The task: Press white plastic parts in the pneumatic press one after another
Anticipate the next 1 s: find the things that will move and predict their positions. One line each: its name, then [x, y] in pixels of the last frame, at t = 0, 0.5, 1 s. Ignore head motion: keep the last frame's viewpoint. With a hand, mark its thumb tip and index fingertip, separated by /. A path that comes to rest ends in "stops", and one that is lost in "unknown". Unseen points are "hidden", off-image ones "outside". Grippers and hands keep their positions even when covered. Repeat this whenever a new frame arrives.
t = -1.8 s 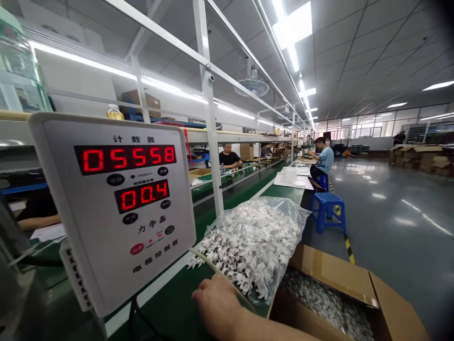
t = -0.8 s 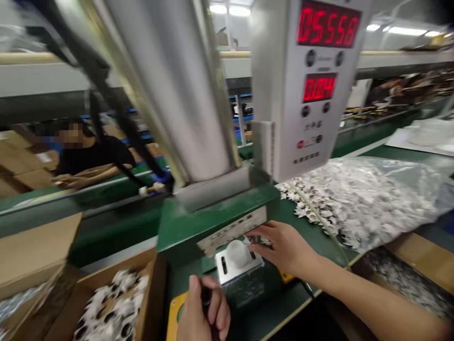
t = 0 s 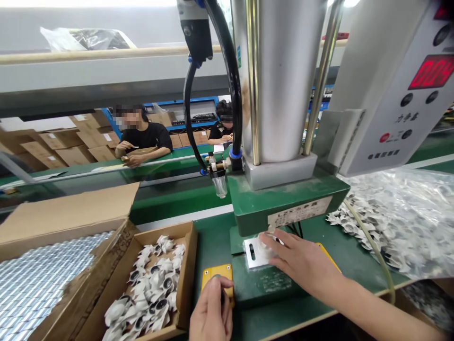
right hand: [276, 253]/[263, 243] [323, 267]/[316, 253] [319, 266]/[311, 255]

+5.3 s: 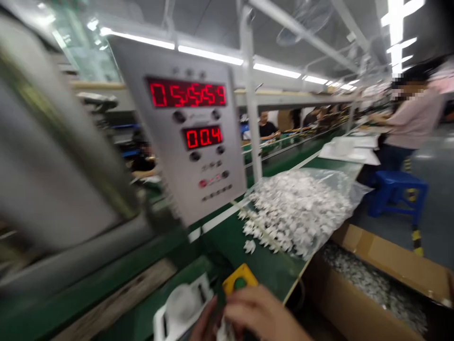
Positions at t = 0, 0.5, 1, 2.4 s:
white plastic part: hidden outside [188, 306] [192, 309]

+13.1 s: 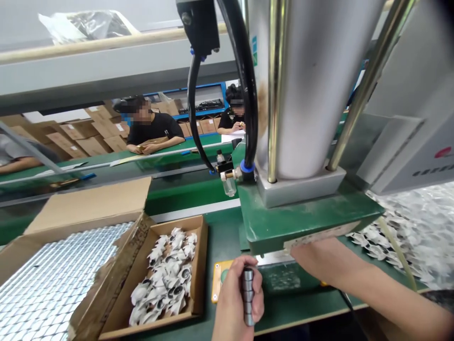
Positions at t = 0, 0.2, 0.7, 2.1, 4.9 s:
stack of metal cylinders: [248, 296] [242, 299] [237, 296] hidden [251, 277]
left hand: [242, 258]/[254, 262] [239, 261]/[249, 268] [236, 265]/[240, 263] [233, 278]/[233, 270] [248, 254]/[254, 255]
right hand: [300, 238]/[286, 246] [295, 240]/[288, 256] [289, 238]/[276, 247] [331, 264]/[324, 260] [333, 247]/[323, 235]

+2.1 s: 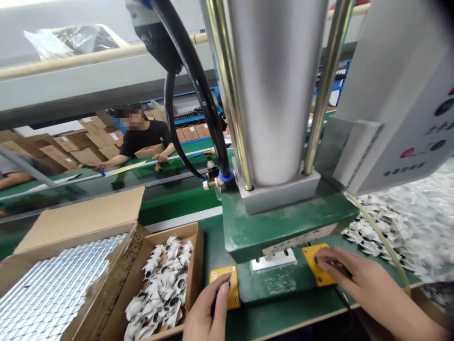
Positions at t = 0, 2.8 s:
left hand: [228, 286]/[229, 277] [242, 260]/[248, 261]
right hand: [325, 265]/[319, 260] [324, 248]/[314, 236]

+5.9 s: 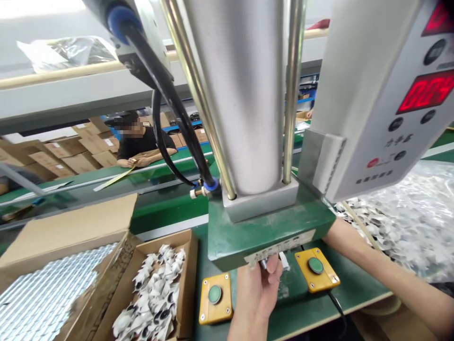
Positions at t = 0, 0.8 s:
left hand: [266, 241]/[264, 250] [259, 262]/[263, 284]
right hand: [320, 226]/[315, 224] [270, 257]/[279, 269]

